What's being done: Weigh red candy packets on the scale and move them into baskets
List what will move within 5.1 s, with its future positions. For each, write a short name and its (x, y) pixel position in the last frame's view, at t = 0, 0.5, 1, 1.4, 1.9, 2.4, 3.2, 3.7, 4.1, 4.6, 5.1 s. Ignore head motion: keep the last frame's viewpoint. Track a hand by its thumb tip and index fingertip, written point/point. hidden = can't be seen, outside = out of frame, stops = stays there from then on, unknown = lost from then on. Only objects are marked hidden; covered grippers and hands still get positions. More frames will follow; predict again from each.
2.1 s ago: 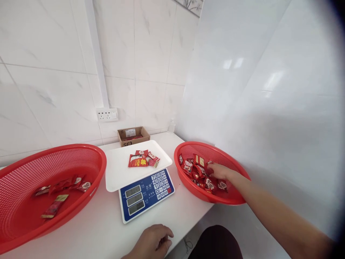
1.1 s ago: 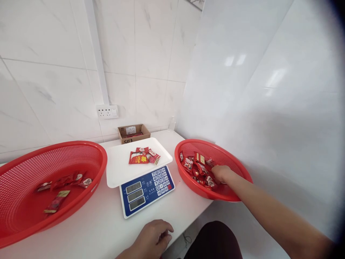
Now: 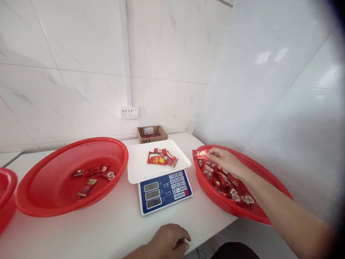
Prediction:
red plastic basket with sticker: (74, 175) (74, 175) (74, 175) (74, 175) (74, 175) (89, 167) outside stops
red plastic basket: (6, 196) (6, 196) (6, 196) (6, 196) (6, 196) (6, 196) hidden (29, 211) (62, 194) stops
red candy packet: (201, 154) (162, 168) (156, 173) (156, 173) (156, 173) (156, 173) (156, 173) (156, 173) (156, 173) (157, 174) (47, 206)
left hand: (185, 246)/(191, 243) (185, 247)/(192, 243) (185, 248)/(191, 243) (187, 249)/(192, 243) (184, 241)/(190, 237) (109, 190)/(108, 180) (12, 228)/outside (100, 184)/(94, 173) (130, 171)/(126, 160) (157, 176)/(162, 172) (137, 166)/(137, 157)
right hand: (206, 154)/(207, 158) (169, 162)/(168, 162) (158, 170)/(155, 163) (183, 208)/(187, 220) (180, 216)/(181, 223) (182, 219)/(182, 225) stops

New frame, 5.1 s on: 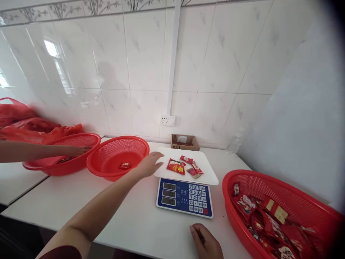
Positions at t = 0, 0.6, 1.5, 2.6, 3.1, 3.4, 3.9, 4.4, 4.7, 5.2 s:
red and yellow candy packet: (176, 166) (159, 151) (131, 154) stops
bunch of small red candy packets: (192, 166) (192, 166) (195, 169) (169, 148) (133, 147) stops
left hand: (162, 162)/(164, 155) (162, 153)/(158, 144) (201, 178)/(199, 167) (170, 150)/(171, 147) (129, 167)/(129, 163) (133, 167)/(132, 167) (174, 203)/(180, 197) (188, 229)/(192, 231) (188, 232)/(191, 234) (189, 233)/(192, 236)

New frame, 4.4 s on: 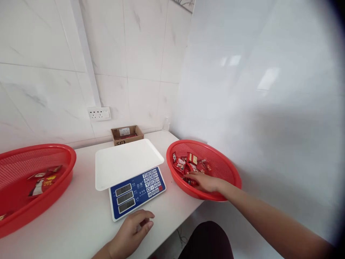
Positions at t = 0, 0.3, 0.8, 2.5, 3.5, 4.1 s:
red and white candy packet: hidden hidden hidden hidden (147, 212) (130, 167)
red and pale green candy packet: hidden hidden hidden (189, 171) (169, 231) (151, 207)
left hand: (153, 222)/(156, 219) (153, 224)/(156, 222) (154, 224)/(157, 223) (153, 226)/(157, 222) (148, 218)/(151, 210) (142, 223)/(155, 213)
right hand: (194, 187)/(184, 176) (189, 179)/(187, 177) (197, 164)/(199, 161) unknown

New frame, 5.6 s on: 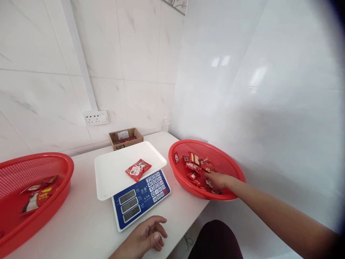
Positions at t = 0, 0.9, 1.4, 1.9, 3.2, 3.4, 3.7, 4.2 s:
small dark red candy packets: hidden (153, 149) (129, 158) stops
left hand: (159, 232)/(167, 222) (159, 241)/(167, 226) (158, 242)/(167, 226) (158, 241)/(168, 225) (161, 237)/(167, 224) stops
right hand: (216, 190)/(205, 182) (151, 156)/(150, 151) (139, 153)/(137, 150) (144, 161)/(134, 161) (177, 152)/(175, 152) (201, 177)/(205, 176) (199, 191)/(193, 186) (202, 170)/(199, 168)

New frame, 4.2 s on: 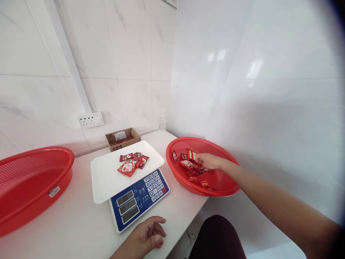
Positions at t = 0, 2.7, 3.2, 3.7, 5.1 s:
small orange-red candy packet: hidden (167, 147) (122, 165) (120, 169) (120, 169)
left hand: (159, 236)/(166, 223) (159, 250)/(167, 226) unknown
right hand: (200, 167)/(197, 166) (163, 149)/(161, 149) (121, 167)/(121, 160) (126, 171)/(129, 158) (140, 168)/(138, 162)

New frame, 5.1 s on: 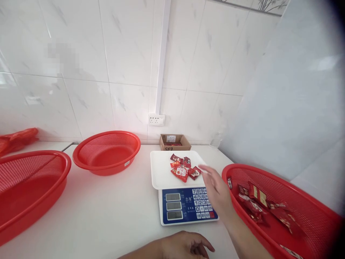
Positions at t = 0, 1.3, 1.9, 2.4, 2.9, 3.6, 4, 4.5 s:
red plastic basket with sticker: (107, 152) (107, 152) (107, 152) (110, 153) (113, 160) (114, 164) stops
red and white candy packet: (181, 173) (181, 173) (181, 173) (181, 173) (181, 173) (180, 171) (179, 170) (172, 158)
left hand: outside/(216, 253) (204, 175)/(195, 162) (199, 169)/(187, 156) (143, 151)/(137, 147) (144, 159)/(140, 155) (192, 179)/(190, 167) (181, 176)/(188, 171) (173, 160)/(174, 153)
right hand: (203, 175)/(198, 169) (213, 231)/(205, 237) (212, 232)/(205, 237) (214, 233)/(206, 237) (211, 233)/(204, 236) (212, 234)/(206, 240) (211, 234)/(205, 238) (211, 235)/(204, 238)

